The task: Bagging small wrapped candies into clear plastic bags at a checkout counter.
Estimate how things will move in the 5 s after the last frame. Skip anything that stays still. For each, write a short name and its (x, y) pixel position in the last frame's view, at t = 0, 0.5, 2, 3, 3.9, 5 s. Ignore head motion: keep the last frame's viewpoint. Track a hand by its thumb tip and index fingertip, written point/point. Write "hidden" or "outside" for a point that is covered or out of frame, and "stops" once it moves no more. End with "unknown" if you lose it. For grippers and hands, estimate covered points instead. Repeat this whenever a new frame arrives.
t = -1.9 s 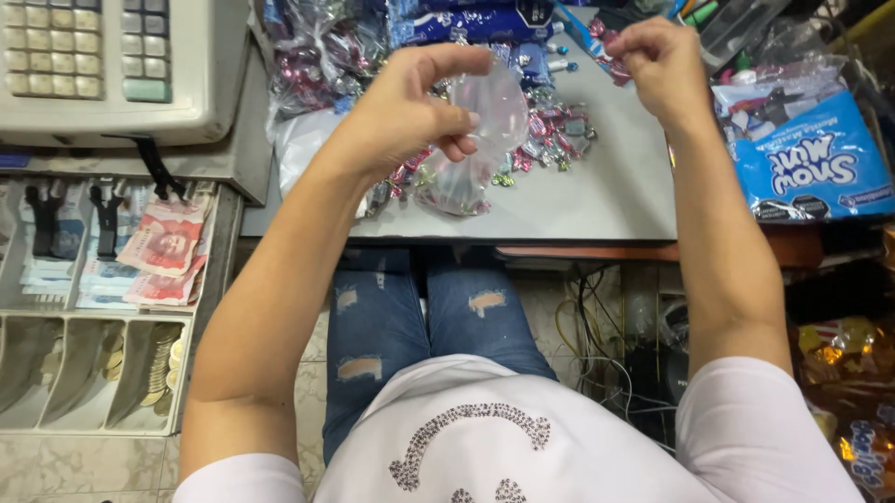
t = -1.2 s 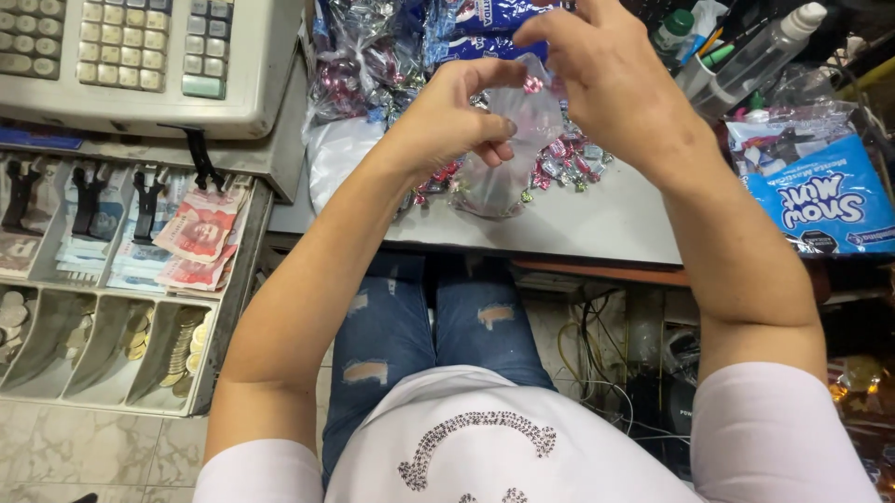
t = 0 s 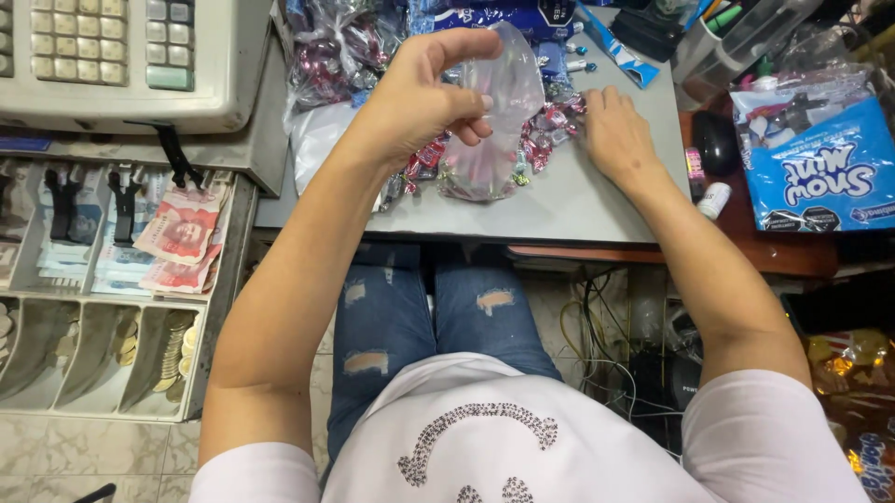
clear plastic bag: (492, 117) (499, 120) (476, 141) (484, 119) stops
handful of wrapped candies: (579, 112) (646, 29) (510, 61) hidden hidden hidden
handful of wrapped candies: hidden hidden hidden (573, 125) (634, 71) hidden
right hand: (593, 118)/(593, 106) (645, 12)/(645, 15) (518, 82)/(490, 53) (579, 151)/(586, 101) (640, 92)/(647, 82) (573, 116)/(561, 96)

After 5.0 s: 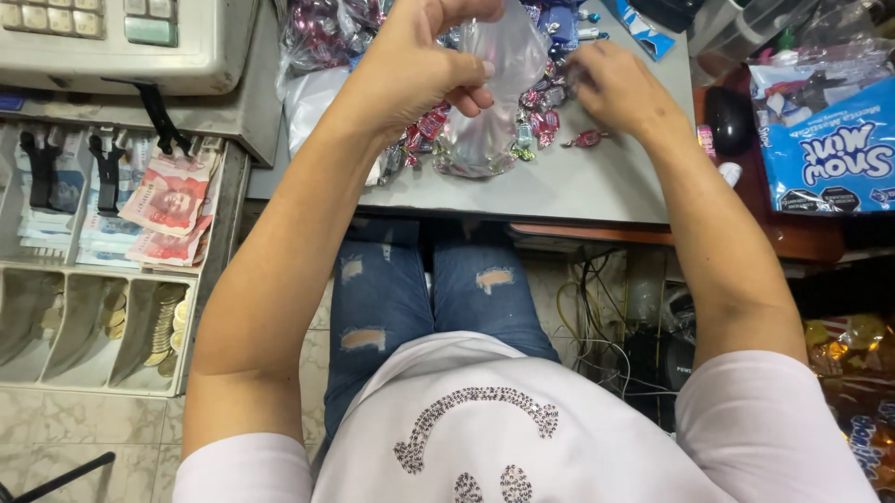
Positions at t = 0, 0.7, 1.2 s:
handful of wrapped candies: (573, 75) (622, 25) (523, 21)
left hand: (480, 70)/(493, 11) (494, 78)/(513, 12) (491, 65)/(505, 11)
right hand: (583, 88)/(571, 66) (622, 4)/outside (529, 30)/(518, 4)

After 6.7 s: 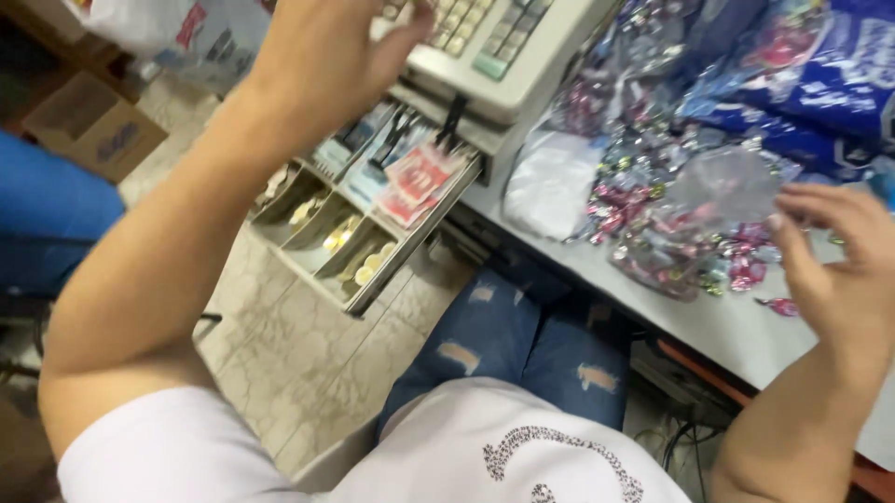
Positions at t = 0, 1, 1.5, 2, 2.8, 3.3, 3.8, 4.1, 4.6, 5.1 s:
clear plastic bag: (692, 224) (680, 213) (676, 223) (678, 222) (678, 222) (678, 222) (678, 222) (690, 222) (579, 271) (581, 295)
pale blue-green banknote: hidden (602, 37) (576, 93) (352, 125) (393, 135) (375, 159) (420, 133) hidden hidden hidden
cash register drawer: (361, 207) (361, 207) (361, 207) (361, 207) (361, 207) (361, 207) (366, 149) (382, 129) stops
right hand: (777, 209)/(780, 201) (674, 198)/(734, 121) (690, 194)/(708, 153) (607, 171)/(610, 162) (398, 217)/(437, 193) (394, 180)/(397, 178) unknown

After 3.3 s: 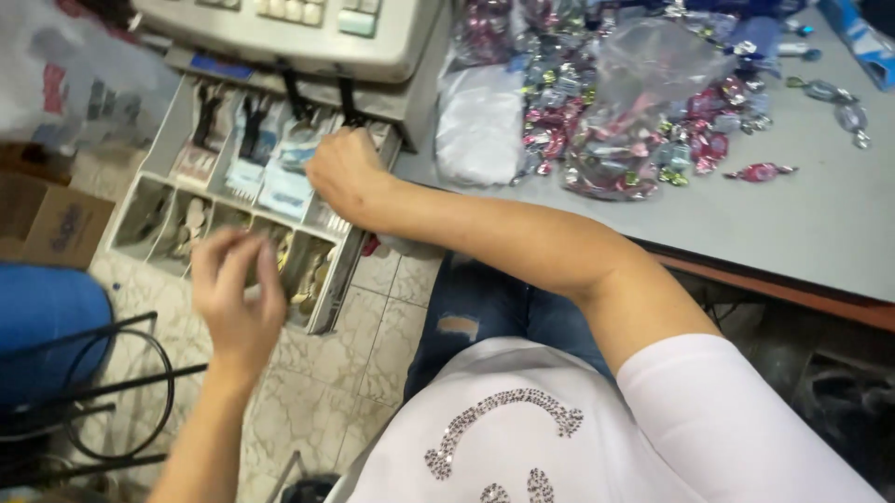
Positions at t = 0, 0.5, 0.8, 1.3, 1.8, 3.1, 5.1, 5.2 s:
clear plastic bag: (636, 112) (636, 112) (630, 122) (530, 215) (540, 240) (584, 286) hidden hidden
pale blue-green banknote: (296, 165) (320, 124) hidden hidden hidden hidden hidden hidden
cash register drawer: (245, 196) (267, 163) (282, 130) stops
left hand: (274, 249)/(270, 236) (340, 227)/(311, 186) (417, 200)/(414, 186) (544, 217)/(581, 241) (565, 260)/(579, 278) (575, 262)/(597, 253) (461, 183)/(475, 178) (464, 184)/(481, 179)

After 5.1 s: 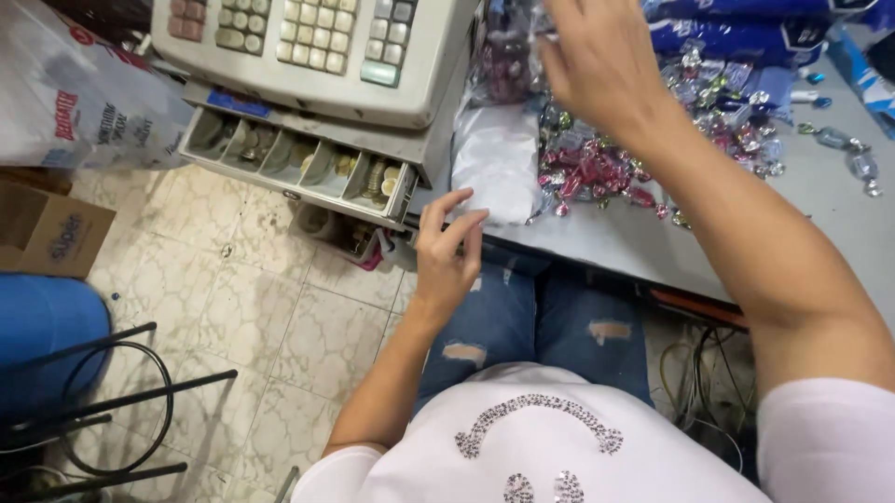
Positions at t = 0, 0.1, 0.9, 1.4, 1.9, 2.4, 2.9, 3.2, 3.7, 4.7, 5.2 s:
clear plastic bag: hidden hidden hidden hidden hidden hidden hidden (528, 186) (674, 237) (709, 324) (679, 305)
left hand: (474, 220)/(487, 216) (476, 219)/(493, 216) (490, 220)/(496, 179) (497, 230)/(497, 178) (497, 222)/(488, 166) (501, 223)/(495, 163) (514, 207)/(507, 155) (503, 186)/(511, 170) (499, 191)/(496, 166) (626, 281)/(612, 252) (662, 301)/(627, 279)
right hand: (546, 63)/(534, 36) (541, 97)/(531, 77) (500, 190)/(500, 186) (502, 187)/(502, 187) (495, 186)/(490, 177) (497, 171)/(496, 168) (509, 182)/(507, 182) (528, 211)/(532, 211) (793, 226)/(776, 232) (807, 304)/(830, 292) (703, 309)/(733, 333)

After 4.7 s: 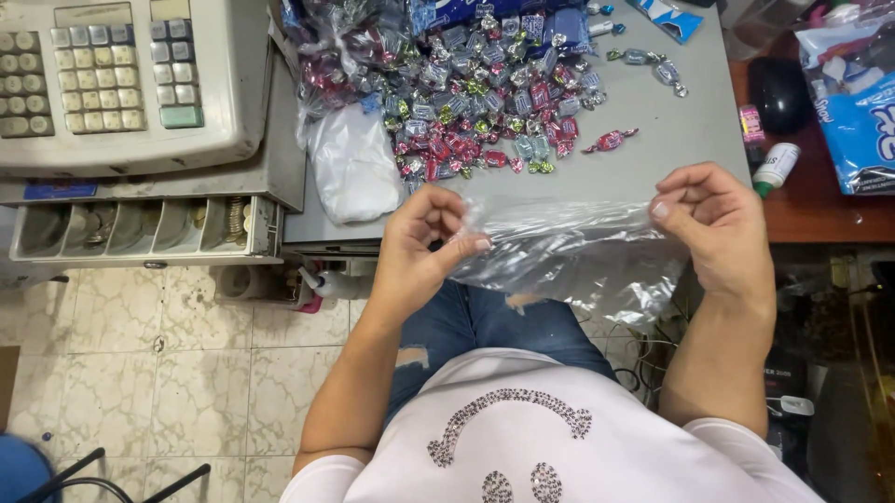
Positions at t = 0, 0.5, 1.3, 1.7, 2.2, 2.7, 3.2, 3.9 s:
clear plastic bag: (573, 251) (542, 243) (539, 195) (543, 160) (532, 175) (515, 135) (532, 151) (516, 111)
pink wrapped candy: (610, 141) (610, 141) (610, 141) (607, 141) (602, 140) (598, 140) (516, 111) hidden
pair of blue-grey wrapped candies: (652, 66) (652, 66) (667, 62) (514, 104) hidden hidden hidden hidden
left hand: (486, 238)/(465, 215) (525, 246)/(490, 236) (482, 147)/(515, 147) (518, 128)/(516, 72) (518, 133)/(526, 65) (501, 115)/(508, 50) (497, 130)/(531, 70) (486, 118)/(508, 41)
right hand: (650, 206)/(663, 190) (566, 241)/(593, 253) (670, 72)/(645, 59) (579, 122)/(518, 107) (523, 106)/(524, 103) (622, 137)/(591, 110) (543, 113)/(540, 104) (544, 102)/(552, 70)

